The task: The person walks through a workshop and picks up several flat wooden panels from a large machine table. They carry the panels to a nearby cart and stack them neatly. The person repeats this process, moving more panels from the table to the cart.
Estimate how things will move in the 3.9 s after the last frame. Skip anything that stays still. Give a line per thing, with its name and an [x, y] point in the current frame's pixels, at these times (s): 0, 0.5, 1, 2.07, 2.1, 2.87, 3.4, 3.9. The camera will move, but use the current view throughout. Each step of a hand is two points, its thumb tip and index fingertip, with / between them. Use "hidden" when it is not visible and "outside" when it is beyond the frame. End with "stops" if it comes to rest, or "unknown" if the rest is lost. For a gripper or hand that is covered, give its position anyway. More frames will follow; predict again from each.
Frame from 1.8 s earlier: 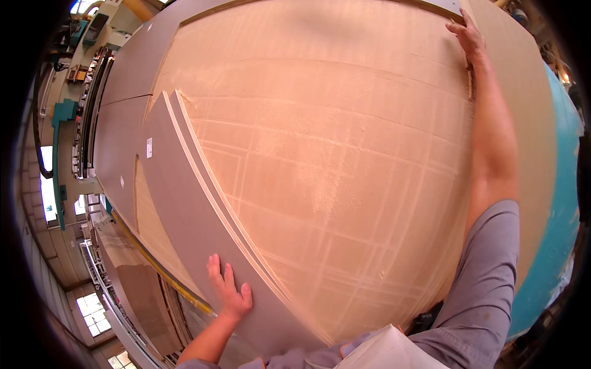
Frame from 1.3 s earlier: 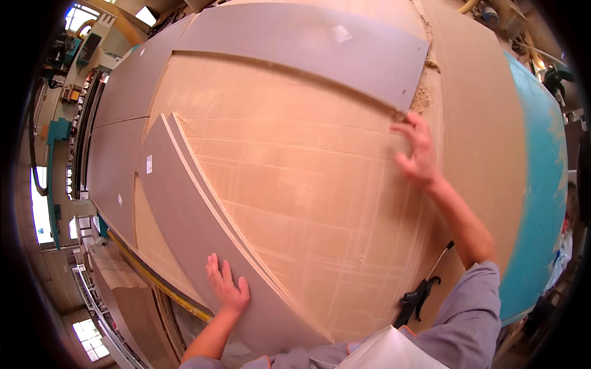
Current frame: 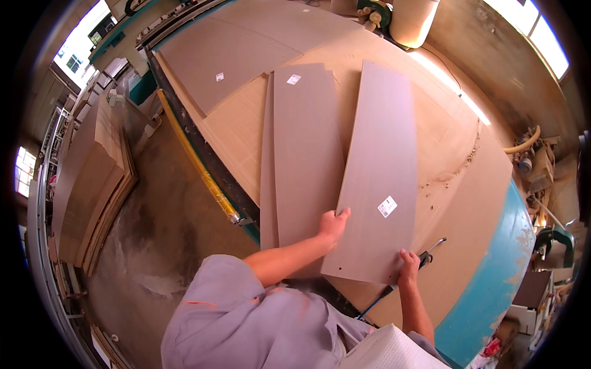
long grey-brown panel with label and corner holes: [380, 171] [329, 172] [314, 179] [281, 276] [279, 283] [274, 342] outside hidden
long grey-brown panel with end label: [305, 159] [305, 159] [305, 159] [255, 246] [255, 252] [310, 333] outside outside
long grey-brown panel with side label: [268, 171] [268, 171] [268, 171] [270, 223] [271, 227] [324, 296] outside outside
left hand: [349, 211]/[345, 221] [292, 231]/[282, 227] [276, 239]/[279, 238] [237, 295]/[248, 299] [237, 283]/[250, 289] [263, 268]/[285, 276] outside unknown
right hand: [403, 252]/[401, 254] [383, 247]/[386, 241] [348, 247]/[360, 236] [295, 345]/[296, 346] [291, 350]/[292, 351] outside unknown

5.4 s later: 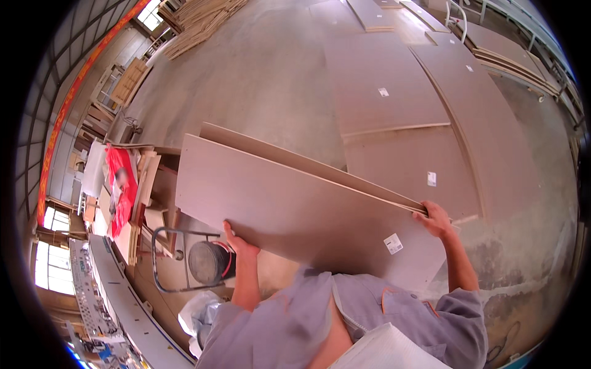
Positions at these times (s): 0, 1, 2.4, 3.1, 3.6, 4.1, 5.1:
long grey-brown panel with label and corner holes: [305, 212] [270, 37] outside [325, 8] outside outside outside
long grey-brown panel with end label: [309, 167] [288, 34] hidden hidden [304, 23] [304, 23] [320, 19]
left hand: [225, 221]/[241, 212] [241, 56]/[252, 58] [300, 7]/[304, 15] [304, 16]/[300, 23] [311, 12]/[310, 17] [346, 8]/[346, 11] [303, 16]/[301, 22]
right hand: [414, 214]/[422, 207] [338, 57]/[349, 64] [342, 25]/[345, 31] [333, 48]/[328, 54] [334, 35]/[330, 38] [370, 27]/[371, 32] [336, 36]/[334, 41]

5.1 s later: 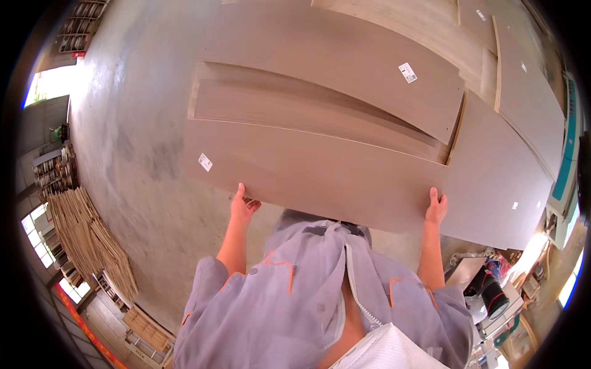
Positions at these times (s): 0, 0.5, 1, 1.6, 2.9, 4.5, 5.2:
long grey-brown panel with end label: [319, 171] [322, 128] [345, 67] [364, 63] [339, 56] hidden hidden
long grey-brown panel with side label: hidden [322, 160] [322, 160] [322, 160] [304, 149] hidden hidden
left hand: [240, 185]/[248, 190] [247, 120]/[253, 122] [273, 72]/[270, 80] [319, 72]/[322, 78] [258, 168]/[263, 170] [472, 268]/[474, 260] [515, 239]/[513, 235]
right hand: [433, 189]/[434, 195] [458, 160]/[456, 169] [457, 122]/[464, 127] [445, 130]/[446, 130] [408, 197]/[422, 197] [418, 301]/[417, 299] [484, 291]/[483, 291]

